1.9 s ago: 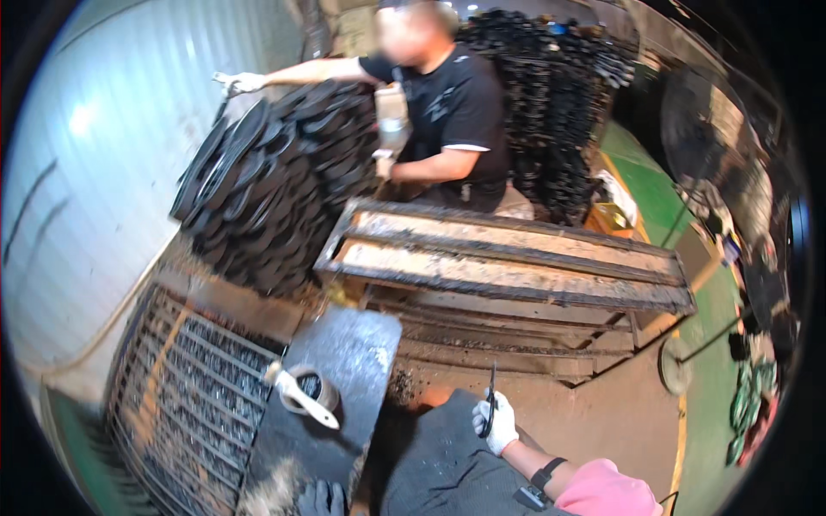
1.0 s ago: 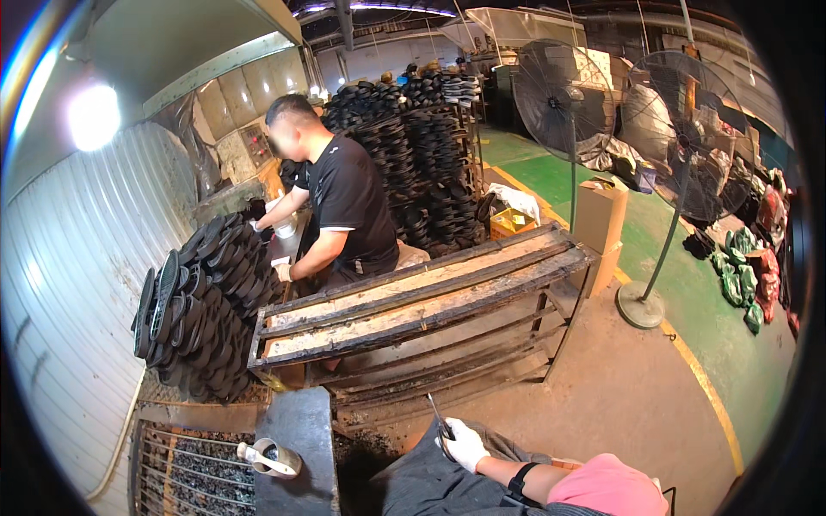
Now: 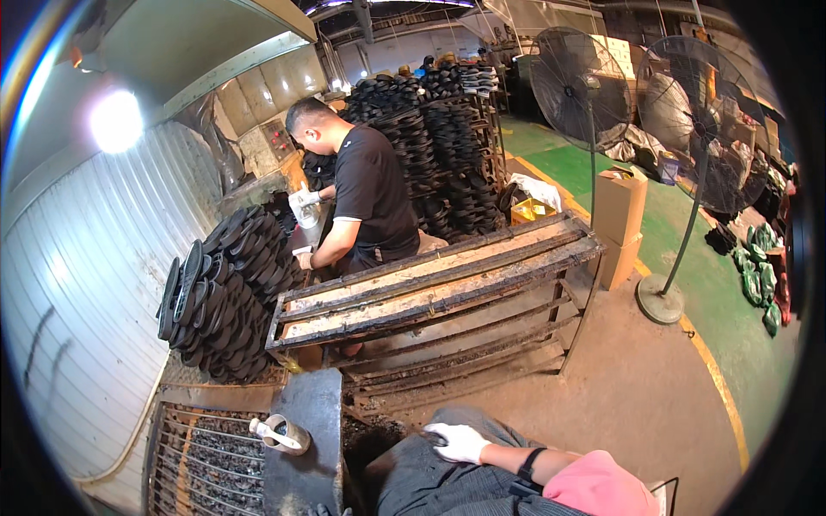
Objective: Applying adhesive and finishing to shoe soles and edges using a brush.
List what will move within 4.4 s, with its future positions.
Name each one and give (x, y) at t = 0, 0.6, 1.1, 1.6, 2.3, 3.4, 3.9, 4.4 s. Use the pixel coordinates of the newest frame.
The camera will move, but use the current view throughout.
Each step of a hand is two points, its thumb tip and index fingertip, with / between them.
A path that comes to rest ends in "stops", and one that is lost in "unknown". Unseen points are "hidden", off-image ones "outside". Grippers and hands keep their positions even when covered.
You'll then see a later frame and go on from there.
black-handled scissors: (430, 437) (515, 465) (570, 475) (485, 436) (468, 435) (553, 362) (500, 396) (448, 449)
right hand: (436, 446)/(430, 428) (569, 479)/(575, 477) (561, 484)/(566, 484) (482, 445)/(490, 430) (471, 446)/(470, 431) (558, 340)/(556, 348) (501, 406)/(497, 407) (459, 461)/(454, 445)

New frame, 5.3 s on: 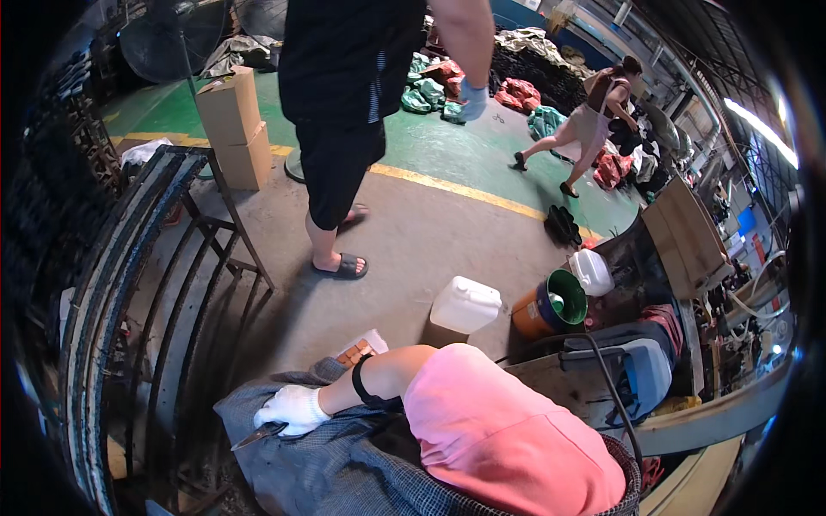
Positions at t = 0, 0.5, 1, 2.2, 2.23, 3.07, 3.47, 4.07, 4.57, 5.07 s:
black-handled scissors: (263, 432) (262, 428) (261, 429) (262, 430) (261, 430) (260, 430) (326, 265) (491, 439) (512, 480) (265, 323)
right hand: (281, 436)/(262, 425) (280, 432)/(262, 422) (280, 433)/(261, 422) (280, 436)/(261, 424) (280, 436)/(261, 424) (277, 433)/(259, 426) (301, 314)/(269, 278) (612, 445)/(589, 504) (659, 442)/outside (266, 376)/(243, 354)

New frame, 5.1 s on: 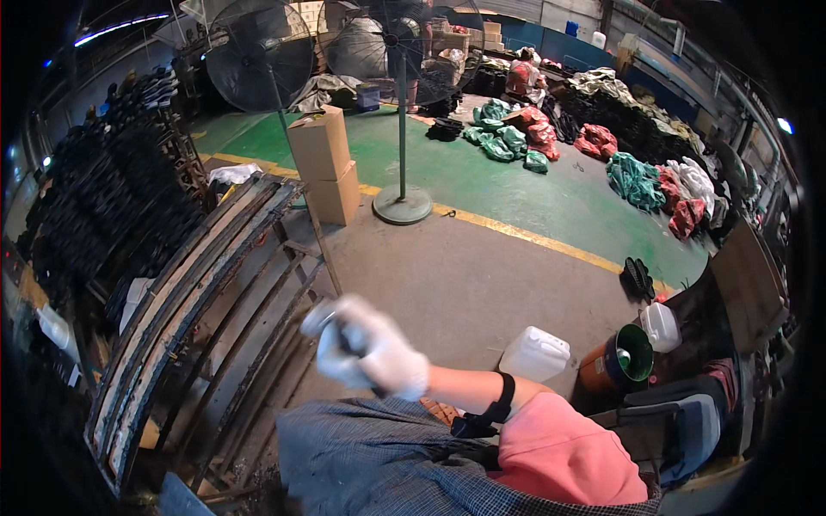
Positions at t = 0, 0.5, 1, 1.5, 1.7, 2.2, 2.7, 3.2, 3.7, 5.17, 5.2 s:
black-handled scissors: (348, 335) (335, 447) (331, 458) (326, 456) (324, 455) (324, 453) (323, 453) (321, 453) (321, 453) (318, 447) (318, 446)
right hand: (339, 380)/(322, 358) (353, 451)/(336, 440) (346, 461)/(329, 452) (341, 458)/(325, 448) (340, 457)/(325, 448) (339, 456)/(324, 447) (337, 457)/(323, 448) (336, 457)/(321, 447) stops

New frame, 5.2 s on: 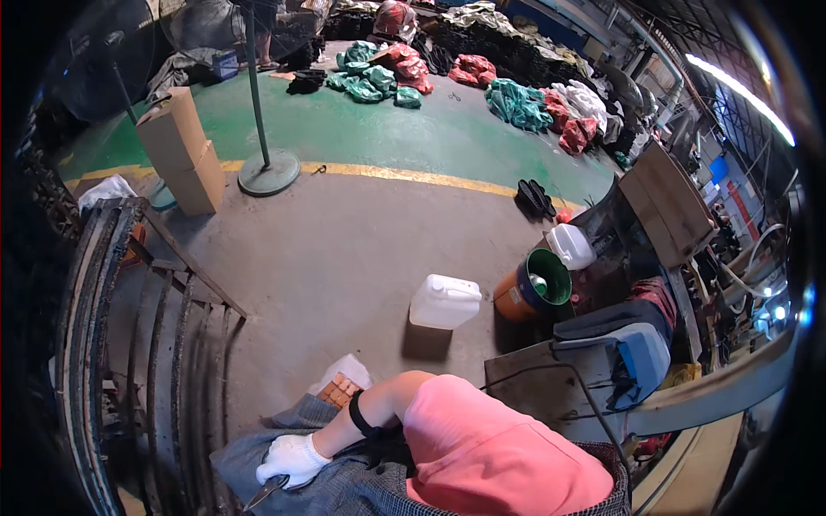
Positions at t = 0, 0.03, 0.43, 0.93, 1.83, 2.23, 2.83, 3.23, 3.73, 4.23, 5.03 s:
black-handled scissors: (268, 488) (268, 486) (265, 478) (265, 478) (264, 445) (267, 421) (274, 411) (274, 410) (263, 426) (292, 425) (284, 420)
right hand: (287, 486)/(268, 481) (287, 486)/(268, 480) (284, 480)/(264, 471) (284, 478)/(264, 470) (270, 455)/(257, 442) (273, 433)/(268, 416) (284, 425)/(276, 410) (284, 421)/(274, 407) (271, 435)/(261, 419) (305, 429)/(283, 417) (301, 427)/(280, 411)

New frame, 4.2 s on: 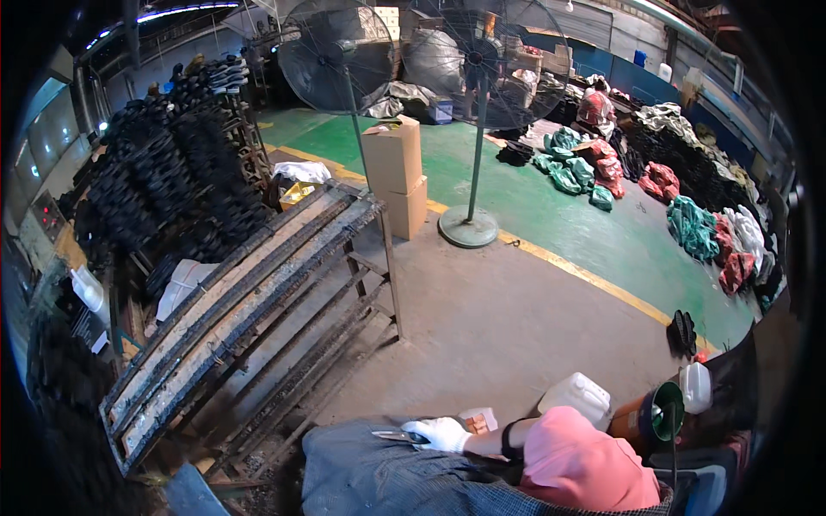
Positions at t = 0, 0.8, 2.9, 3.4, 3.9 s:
black-handled scissors: (407, 437) (403, 429) (604, 483) (583, 488) (455, 435)

